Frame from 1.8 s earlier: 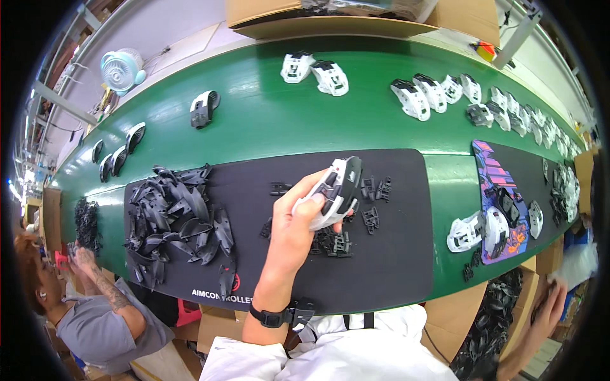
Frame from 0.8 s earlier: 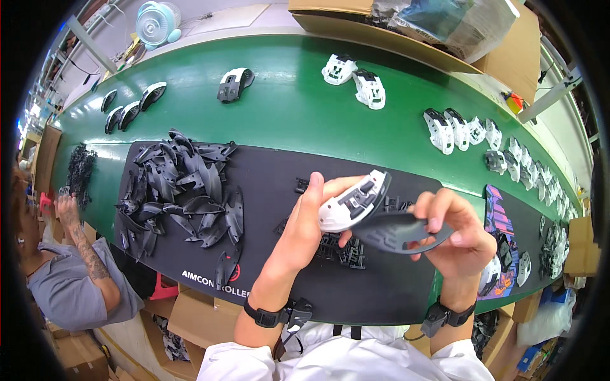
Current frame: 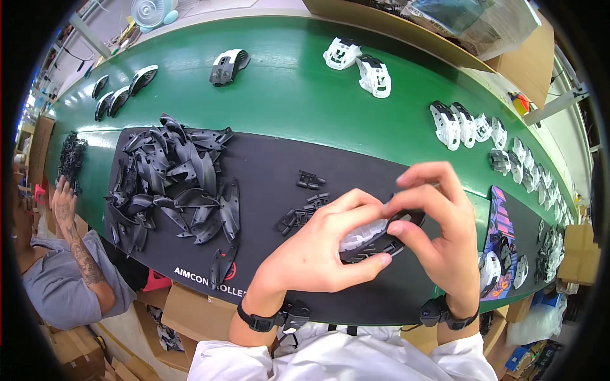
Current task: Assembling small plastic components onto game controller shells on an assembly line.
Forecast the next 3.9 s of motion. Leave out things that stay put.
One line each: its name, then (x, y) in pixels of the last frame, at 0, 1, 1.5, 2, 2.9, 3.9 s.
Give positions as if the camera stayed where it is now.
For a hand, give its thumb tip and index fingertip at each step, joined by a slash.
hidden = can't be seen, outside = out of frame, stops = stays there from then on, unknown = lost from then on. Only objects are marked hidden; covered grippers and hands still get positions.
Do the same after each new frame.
white and black plastic shell: (368, 235) (392, 205) (395, 213) (413, 221) (388, 239) (304, 85)
white and black plastic shell: (341, 53) (341, 53) (341, 53) (341, 53) (341, 53) (335, 40)
curved black side panel: (383, 243) (384, 249) (387, 252) (395, 259) (374, 266) hidden
left hand: (386, 262)/(394, 216) (384, 261)/(371, 165) (390, 259)/(383, 162) (399, 267)/(386, 197) (399, 272)/(357, 174) (354, 54)/(324, 28)
right hand: (393, 222)/(396, 207) (412, 241)/(417, 224) (408, 258)/(412, 236) (417, 262)/(422, 240) (399, 277)/(404, 255) (384, 202)/(386, 185)

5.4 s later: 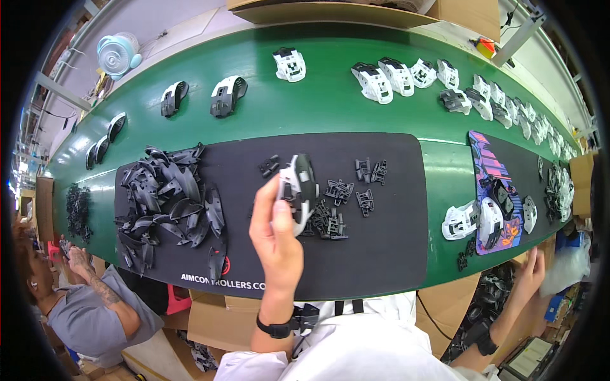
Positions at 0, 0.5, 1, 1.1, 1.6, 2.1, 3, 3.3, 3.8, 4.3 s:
white and black plastic shell: (298, 193) (311, 188) (334, 219) (327, 223) (337, 221) (357, 236) (379, 247) (372, 229) (357, 237) (357, 246)
curved black side panel: hidden hidden (439, 241) (418, 232) (455, 186) (424, 224) (389, 259) (388, 256) (361, 266) (357, 277)
left hand: (275, 200)/(277, 174) (280, 191)/(292, 163) (315, 223)/(328, 190) (306, 228)/(324, 196) (296, 217)/(334, 212) (305, 216)/(349, 208) (377, 277)/(369, 212) (377, 270)/(350, 183) (367, 272)/(322, 190) (371, 276)/(330, 206)
right hand: (530, 256)/(523, 262) (506, 315)/(508, 313) (464, 253)/(454, 239) (437, 239)/(433, 224) (468, 196)/(468, 177) (439, 218)/(433, 177) (396, 257)/(391, 228) (402, 266)/(399, 238) (382, 270)/(377, 245) (378, 278)/(367, 261)

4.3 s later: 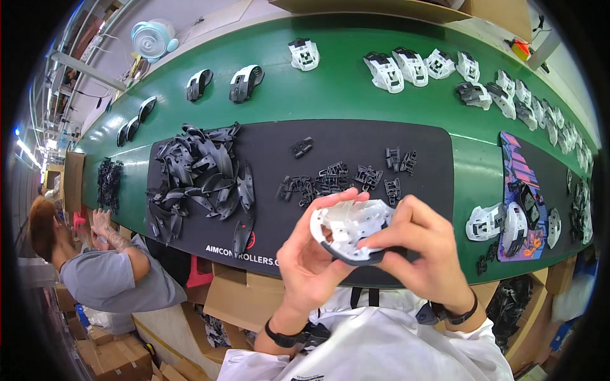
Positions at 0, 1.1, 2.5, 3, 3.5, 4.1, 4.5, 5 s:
white and black plastic shell: (353, 227) (343, 70) stops
white and black plastic shell: (303, 54) (311, 65) (361, 211) (383, 221) (377, 213) (392, 202) (387, 205) (376, 227)
curved black side panel: hidden hidden hidden hidden hidden hidden (534, 281) (406, 248)
small black button piece: hidden hidden (447, 205) (395, 216) (370, 207) (380, 198) (374, 198) (379, 221)
left hand: (365, 259)/(334, 188) (321, 40)/(295, 41) (343, 192)/(364, 148) (378, 221)/(370, 161) (375, 219)/(370, 158) (390, 216)/(378, 145) (381, 216)/(376, 144) (365, 236)/(363, 168)
right hand: (376, 264)/(362, 243) (365, 180)/(364, 175) (446, 208)/(449, 186) (398, 220)/(399, 202) (550, 270)/(543, 274) (502, 315)/(511, 307) (542, 291)/(548, 281) (425, 222)/(416, 204)

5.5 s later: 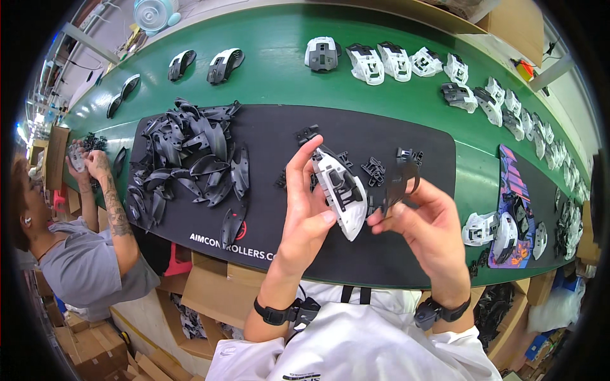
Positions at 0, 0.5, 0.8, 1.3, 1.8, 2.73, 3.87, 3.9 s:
white and black plastic shell: (341, 192) (337, 191) (340, 191) (346, 196) (363, 205) (387, 207) (392, 210) (393, 210)
curved black side panel: (398, 189) (365, 198) (366, 199) (364, 197) (383, 211) (391, 247) (399, 249) (399, 249)
left hand: (333, 214)/(311, 137) (365, 228)/(317, 134) (370, 225)/(330, 138) (369, 223)/(347, 150) (385, 241)/(362, 155) (389, 257)/(374, 180) (388, 253)/(359, 205) (388, 253)/(360, 205)
right hand: (393, 208)/(389, 196) (371, 233)/(377, 235) (371, 233)/(382, 241) (386, 220)/(391, 205) (390, 217)/(395, 202) (420, 221)/(431, 206) (430, 229)/(439, 219) (431, 229)/(439, 219)

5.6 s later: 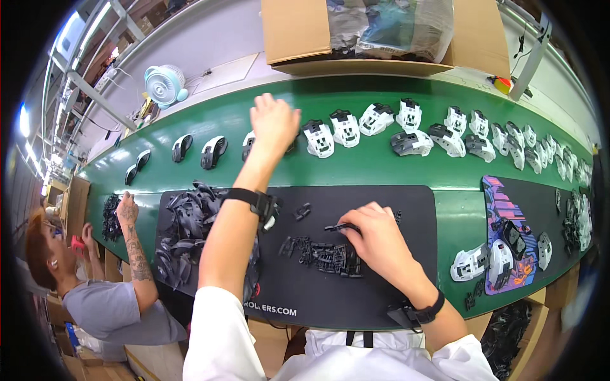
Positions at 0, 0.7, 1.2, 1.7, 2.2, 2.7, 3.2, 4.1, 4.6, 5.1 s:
white and black plastic shell: (318, 139) (326, 194) (357, 251) (362, 250) (354, 251) (349, 253) (352, 256) (346, 277) (354, 281) (350, 283)
curved black side panel: hidden hidden hidden hidden hidden hidden (534, 335) (361, 293) (382, 285) (365, 313)
small black button piece: (338, 228) (398, 235) (365, 258) (369, 256) (347, 245) (342, 250) (344, 249) (358, 272) hidden hidden
left hand: (298, 117)/(274, 111) (343, 188)/(335, 161) (349, 254)/(337, 209) (364, 265)/(354, 216) (349, 249)/(346, 203) (347, 255)/(341, 199) (351, 253)/(346, 208) (339, 277)/(353, 231) (367, 306)/(369, 234) (371, 329)/(333, 232)
right hand: (347, 233)/(342, 221) (402, 236)/(398, 218) (372, 263)/(378, 254) (373, 263)/(383, 260) (529, 301)/(527, 303) (515, 342)/(522, 335) (525, 338)/(525, 339) (377, 276)/(377, 266) (385, 277)/(378, 261) (387, 298)/(389, 280)

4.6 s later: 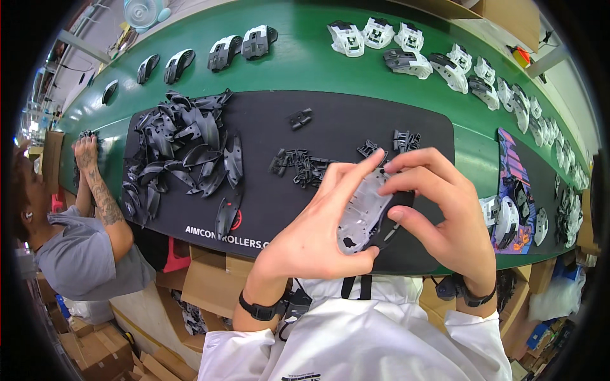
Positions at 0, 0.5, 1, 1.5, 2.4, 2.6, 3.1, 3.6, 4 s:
white and black plastic shell: (363, 211) (384, 209) (332, 173) (372, 149) (302, 52) (295, 44) stops
white and black plastic shell: (346, 39) (346, 39) (346, 39) (346, 39) (346, 39) (346, 37) (384, 128) (393, 160) (399, 162)
curved black side panel: (391, 221) (378, 259) (337, 204) (352, 180) hidden hidden hidden hidden hidden
small black button piece: hidden hidden hidden hidden (372, 140) (424, 122) (413, 160) (397, 165) (398, 167)
left hand: (367, 248)/(376, 154) (386, 282)/(338, 137) (330, 204)/(291, 121) (362, 178)/(334, 116) (324, 36)/(294, 35) (353, 38)/(323, 29) (380, 130)/(362, 82) (381, 173)/(355, 109) (397, 185)/(366, 114)
right hand: (395, 211)/(391, 187) (402, 239)/(410, 214) (381, 203)/(382, 169) (379, 202)/(379, 190) (384, 146)/(381, 141) (431, 131)/(428, 126) (426, 176)/(425, 149) (403, 177)/(411, 163) (408, 177)/(420, 170)

